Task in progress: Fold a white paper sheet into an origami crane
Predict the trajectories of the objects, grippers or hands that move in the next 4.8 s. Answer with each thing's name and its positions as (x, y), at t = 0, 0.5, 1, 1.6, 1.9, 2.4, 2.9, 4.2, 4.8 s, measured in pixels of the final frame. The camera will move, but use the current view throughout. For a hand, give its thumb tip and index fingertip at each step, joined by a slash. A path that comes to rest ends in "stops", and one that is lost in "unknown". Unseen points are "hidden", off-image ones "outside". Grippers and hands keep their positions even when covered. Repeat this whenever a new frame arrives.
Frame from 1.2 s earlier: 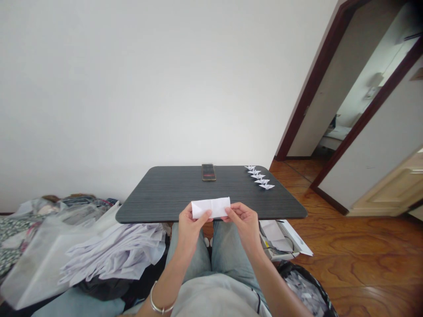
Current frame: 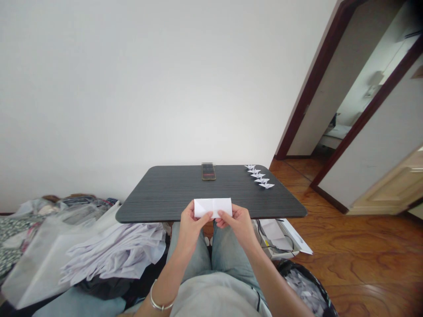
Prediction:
left hand: (213, 212)/(208, 203) (212, 211)/(206, 198) (205, 210)/(197, 195) (214, 213)/(207, 200) (211, 214)/(208, 214) (207, 215)/(207, 218) (202, 211)/(203, 210) (215, 213)/(210, 207) (213, 211)/(209, 206)

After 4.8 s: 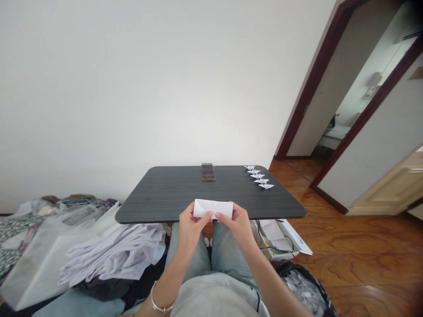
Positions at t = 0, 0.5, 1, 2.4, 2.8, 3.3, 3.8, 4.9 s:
left hand: (213, 211)/(209, 206) (213, 213)/(208, 209) (214, 212)/(209, 205) (212, 211)/(204, 202) (213, 212)/(206, 204) (211, 212)/(203, 201) (208, 209)/(200, 199) (215, 218)/(206, 197)
right hand: (216, 214)/(221, 212) (217, 214)/(223, 214) (218, 213)/(222, 211) (220, 218)/(225, 206) (216, 217)/(221, 206) (224, 217)/(228, 204) (230, 209)/(230, 203) (218, 211)/(220, 218)

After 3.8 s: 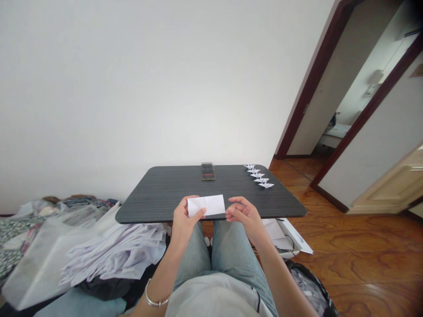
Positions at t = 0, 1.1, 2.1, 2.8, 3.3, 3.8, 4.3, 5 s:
white origami paper sheet: (206, 205) (212, 207) (217, 205) (213, 207) (213, 208) (215, 206) (212, 209) (212, 211)
left hand: (207, 208)/(199, 199) (214, 217)/(205, 196) (202, 213)/(192, 192) (215, 216)/(209, 201) (213, 217)/(205, 198) (205, 214)/(197, 196) (213, 213)/(205, 195) (208, 205)/(209, 207)
right hand: (229, 209)/(230, 202) (217, 210)/(219, 217) (221, 208)/(223, 218) (217, 210)/(220, 218) (217, 211)/(220, 219) (220, 210)/(222, 218) (216, 213)/(219, 221) (217, 210)/(217, 218)

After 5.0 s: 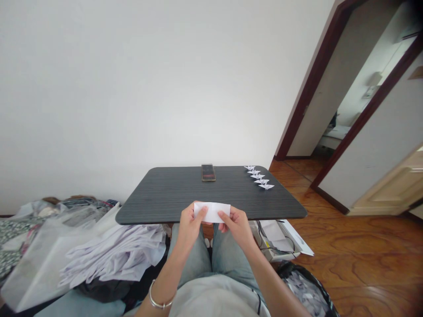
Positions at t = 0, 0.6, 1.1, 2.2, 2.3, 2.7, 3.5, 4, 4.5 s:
left hand: (209, 206)/(209, 208) (214, 214)/(208, 202) (207, 212)/(200, 199) (211, 216)/(201, 194) (211, 215)/(200, 193) (210, 214)/(198, 193) (210, 214)/(200, 194) (210, 215)/(200, 194) (203, 212)/(193, 194)
right hand: (217, 212)/(218, 219) (219, 213)/(223, 224) (223, 212)/(224, 222) (220, 217)/(226, 224) (222, 217)/(227, 223) (224, 216)/(227, 222) (219, 217)/(224, 222) (219, 213)/(223, 222) (223, 211)/(225, 220)

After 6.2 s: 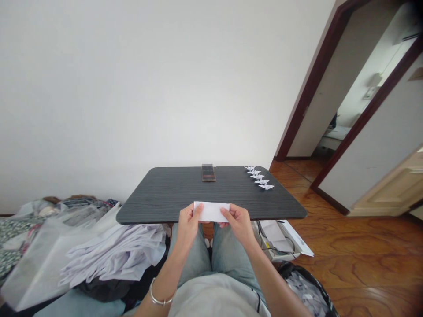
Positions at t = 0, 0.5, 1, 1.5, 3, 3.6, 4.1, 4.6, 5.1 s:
left hand: (205, 204)/(208, 208) (192, 199)/(203, 199) (198, 203)/(202, 204) (198, 204)/(208, 215) (197, 206)/(191, 191) (203, 206)/(198, 195) (204, 207)/(197, 192) (212, 213)/(207, 207) (209, 212)/(207, 218)
right hand: (220, 207)/(220, 215) (223, 206)/(220, 215) (223, 206)/(221, 214) (224, 205)/(223, 215) (224, 207)/(225, 209) (227, 208)/(224, 207) (226, 206)/(223, 207) (221, 209)/(218, 210) (219, 210)/(216, 211)

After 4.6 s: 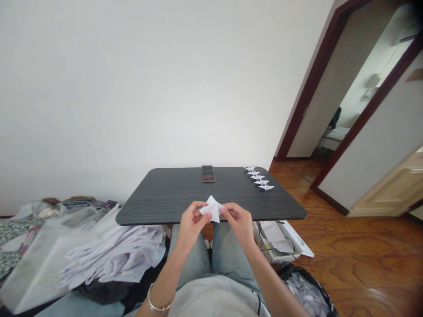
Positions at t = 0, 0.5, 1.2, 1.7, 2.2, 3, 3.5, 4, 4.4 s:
white origami paper sheet: (211, 209) (211, 215) (213, 216) (213, 221) (212, 219) (214, 222) (214, 221) stops
left hand: (213, 214)/(208, 207) (210, 213)/(208, 218) (209, 210)/(211, 212) (216, 211)/(215, 215) (208, 205)/(214, 210) (215, 210)/(213, 214) (212, 209)/(213, 215) (209, 209)/(210, 215) (215, 211)/(213, 216)
right hand: (222, 210)/(219, 211) (220, 210)/(217, 212) (220, 212)/(218, 216) (216, 216)/(217, 223) (215, 217)/(218, 225) (217, 214)/(219, 222) (211, 220)/(220, 229) (218, 214)/(219, 223) (220, 213)/(222, 222)

